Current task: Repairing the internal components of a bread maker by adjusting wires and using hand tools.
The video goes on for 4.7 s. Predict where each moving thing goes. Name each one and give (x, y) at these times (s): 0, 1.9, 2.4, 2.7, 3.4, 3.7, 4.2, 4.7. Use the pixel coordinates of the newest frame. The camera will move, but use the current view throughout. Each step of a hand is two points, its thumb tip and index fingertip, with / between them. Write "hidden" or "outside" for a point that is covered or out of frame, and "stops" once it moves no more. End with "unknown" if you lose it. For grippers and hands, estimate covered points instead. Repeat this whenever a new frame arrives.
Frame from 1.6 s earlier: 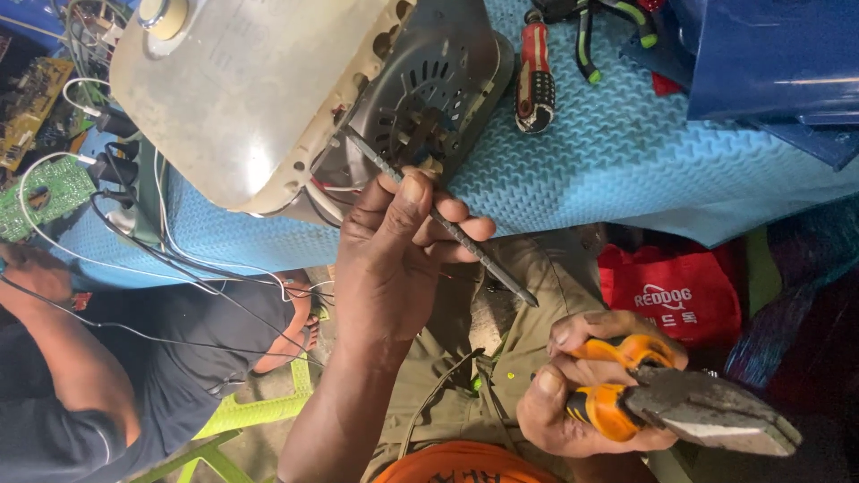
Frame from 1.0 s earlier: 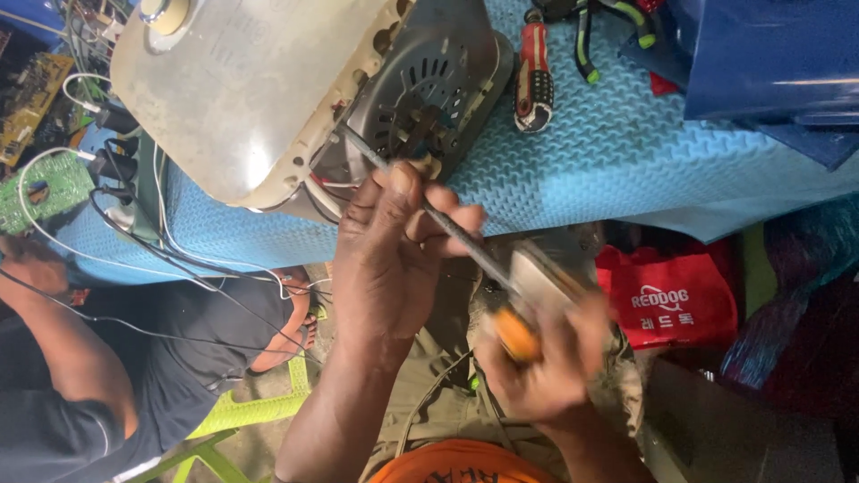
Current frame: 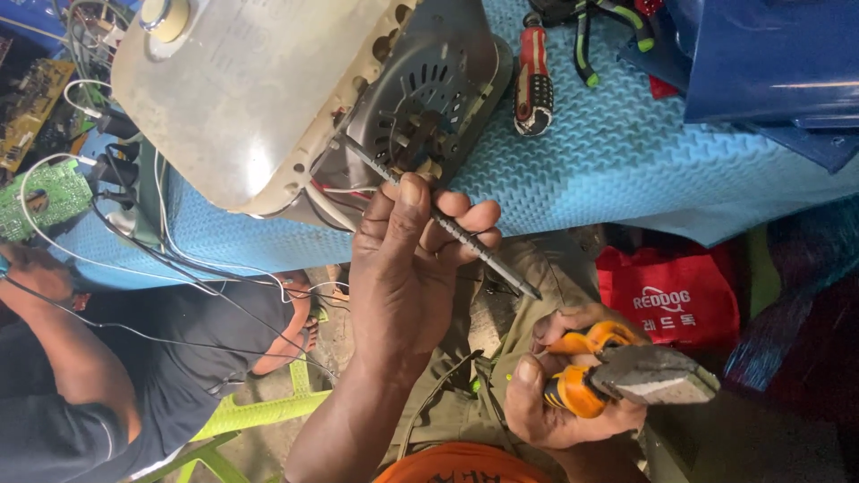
thin gray metal rod: (442, 219) (407, 229) (431, 238) (419, 251) (394, 279) (385, 289) (436, 179) (443, 175)
orange-handled pliers: (617, 373) (591, 347) (575, 322) (572, 301) (570, 258) (599, 228) (553, 247) (568, 241)
left hand: (416, 190)/(430, 198) (383, 193)/(397, 211) (442, 246)/(463, 238) (167, 249)/(175, 249) (174, 262)/(171, 243) (393, 317)/(433, 304) (430, 184)/(477, 167) (435, 173)/(476, 153)
right hand: (540, 362)/(627, 372) (533, 340)/(601, 322) (526, 323)/(618, 300) (518, 305)/(593, 252) (518, 268)/(622, 227) (547, 255)/(626, 197) (516, 276)/(577, 220) (527, 267)/(591, 214)

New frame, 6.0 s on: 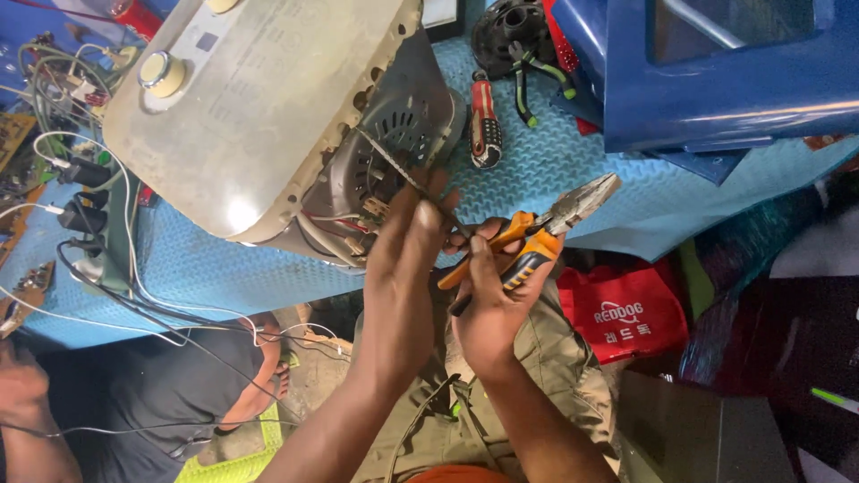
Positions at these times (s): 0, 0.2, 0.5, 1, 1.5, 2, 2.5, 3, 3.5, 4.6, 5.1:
thin gray metal rod: (419, 188) (419, 192) (429, 192) (447, 193) (452, 197) (450, 189) (464, 189) (488, 255) (507, 302) (388, 223) (389, 278)
orange-handled pliers: (534, 237) (540, 229) (543, 229) (525, 261) (491, 247) (495, 247) (472, 235) (584, 246) (597, 292) (637, 330) (605, 322)
left hand: (432, 222)/(431, 173) (472, 330)/(472, 283) (447, 226)/(474, 199) (449, 205)/(454, 208) (447, 199)/(451, 207) (467, 204)/(441, 203) (468, 197)/(448, 199) (524, 288)/(543, 267) (528, 314)/(551, 311) (408, 247)/(412, 230) (415, 324)/(394, 294)
right hand: (484, 248)/(550, 223) (504, 236)/(516, 220) (491, 239)/(513, 223) (490, 260)/(512, 249) (467, 263)/(478, 232) (469, 262)/(490, 245) (440, 268)/(487, 231) (552, 268)/(577, 243) (566, 308)/(576, 298) (584, 335)/(635, 302) (557, 333)/(597, 299)

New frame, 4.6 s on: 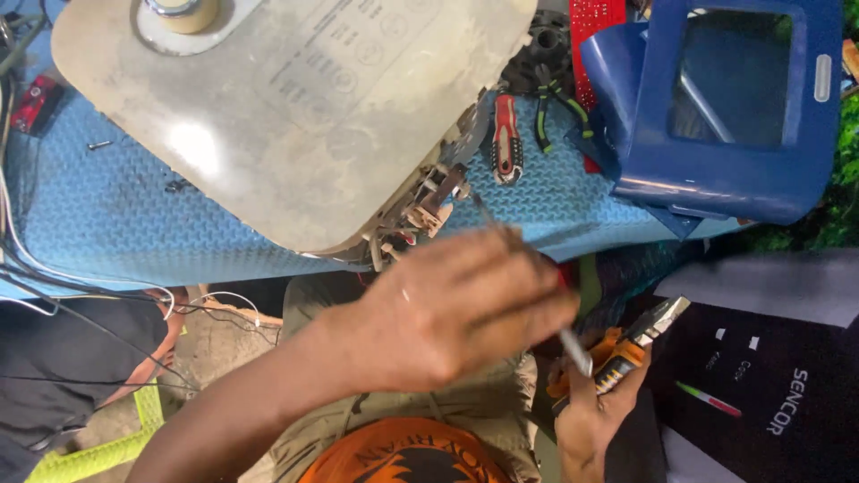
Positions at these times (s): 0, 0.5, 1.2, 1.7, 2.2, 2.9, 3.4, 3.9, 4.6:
thin gray metal rod: (530, 279) (488, 317) (468, 313) (461, 326) (462, 324) (468, 314) (471, 313) (467, 311) (462, 302)
orange-handled pliers: (621, 352) (604, 346) (565, 379) (556, 398) (551, 397) (542, 391) (577, 417) (589, 464) (574, 461)
left hand: (556, 309)/(565, 295) (516, 366)/(506, 340) (486, 355)/(485, 344) (485, 359)/(486, 350) (488, 358)/(486, 349) (493, 351)/(493, 340) (497, 352)/(497, 338) (491, 353)/(487, 339) (489, 340)/(480, 335)
right hand: (576, 351)/(620, 328) (560, 350)/(598, 325) (519, 384)/(593, 352) (510, 399)/(588, 372) (508, 401)/(582, 374) (501, 392)/(578, 374) (555, 419)/(618, 419) (545, 405)/(621, 477) (536, 399)/(595, 464)

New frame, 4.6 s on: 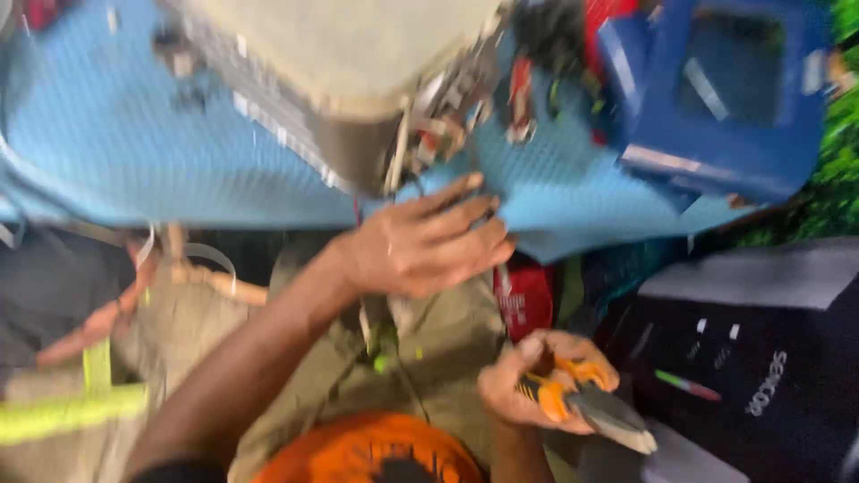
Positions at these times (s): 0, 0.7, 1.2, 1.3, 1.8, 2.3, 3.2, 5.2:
thin gray metal rod: (489, 215) (491, 216) (484, 221) (491, 201) (488, 207) (486, 208) (482, 212) (485, 181)
orange-handled pliers: (584, 396) (547, 360) (552, 321) (567, 359) (544, 355) (537, 353) (526, 350) (575, 380)
left hand: (511, 257)/(506, 243) (512, 250)/(508, 238) (509, 248)/(505, 235) (508, 251)/(510, 233) (510, 250)/(504, 231) (509, 251)/(504, 233) (505, 259)/(501, 237) (501, 236)/(500, 219)
right hand: (544, 343)/(607, 392) (519, 321)/(558, 333) (511, 306)/(574, 304) (535, 321)/(599, 358) (516, 319)/(552, 327) (507, 317)/(537, 326) (496, 316)/(526, 320) (536, 320)/(598, 375)

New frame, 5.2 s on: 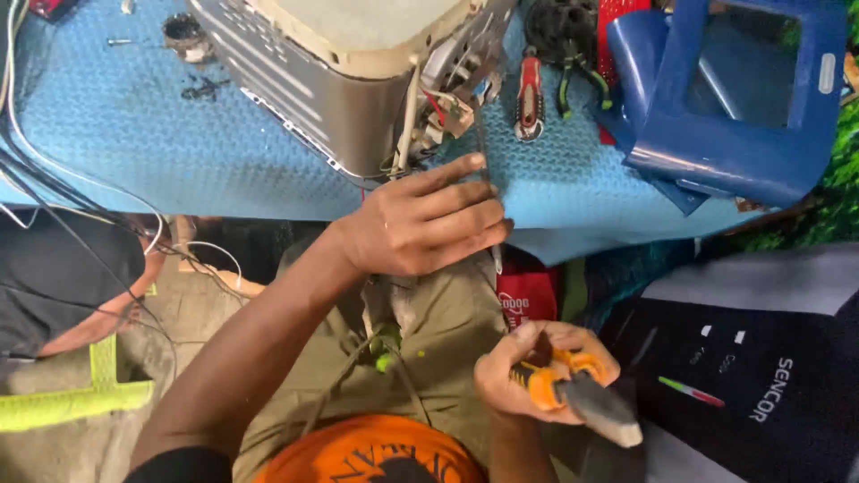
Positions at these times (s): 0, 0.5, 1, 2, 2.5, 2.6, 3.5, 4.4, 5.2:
thin gray metal rod: (489, 190) (486, 196) (495, 203) (496, 180) (497, 170) (502, 168) (494, 160) (496, 147) (500, 136)
orange-handled pliers: (574, 392) (542, 359) (584, 431) (554, 327) (593, 311) (591, 325) (555, 320) (556, 245) (563, 285)
left hand: (504, 245)/(502, 229) (512, 240)/(503, 232) (520, 237)/(512, 228) (519, 213)/(505, 206) (518, 202)/(509, 193) (527, 206)/(515, 199) (519, 193)/(507, 188) (515, 183)/(509, 177) (527, 173)/(509, 168)
right hand: (536, 330)/(597, 387) (515, 317)/(553, 334) (528, 351)/(556, 361) (519, 299)/(600, 333) (540, 281)/(625, 303) (552, 291)/(641, 332) (519, 289)/(606, 317) (516, 252)/(588, 240) (521, 268)/(610, 274)

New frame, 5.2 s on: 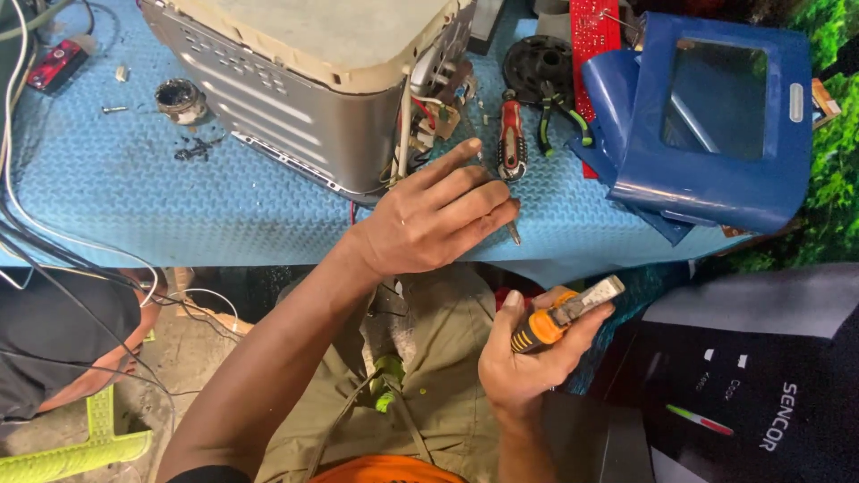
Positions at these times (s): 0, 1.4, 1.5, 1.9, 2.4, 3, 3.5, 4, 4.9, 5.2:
thin gray metal rod: (490, 177) (500, 169) (499, 161) (497, 162) (496, 161) (496, 146) (492, 149) (509, 127) (300, 171) (235, 144)
orange-handled pliers: (560, 317) (582, 313) (577, 311) (565, 304) (547, 294) (516, 261) (519, 269) (515, 213) (530, 270) (579, 133)
left hand: (517, 213)/(499, 208) (528, 207)/(515, 199) (525, 197)/(513, 191) (517, 189)/(509, 184) (511, 186)/(508, 180) (500, 166)/(525, 150) (494, 182)/(518, 160) (504, 172)/(516, 155) (288, 170)/(319, 181) (210, 104)/(223, 91)
right hand: (517, 298)/(606, 306) (534, 294)/(633, 308) (528, 292)/(627, 304) (521, 288)/(615, 296) (507, 279)/(591, 281) (494, 250)/(559, 239) (494, 258)/(563, 249) (514, 254)/(558, 249) (499, 278)/(535, 240) (541, 173)/(603, 116)

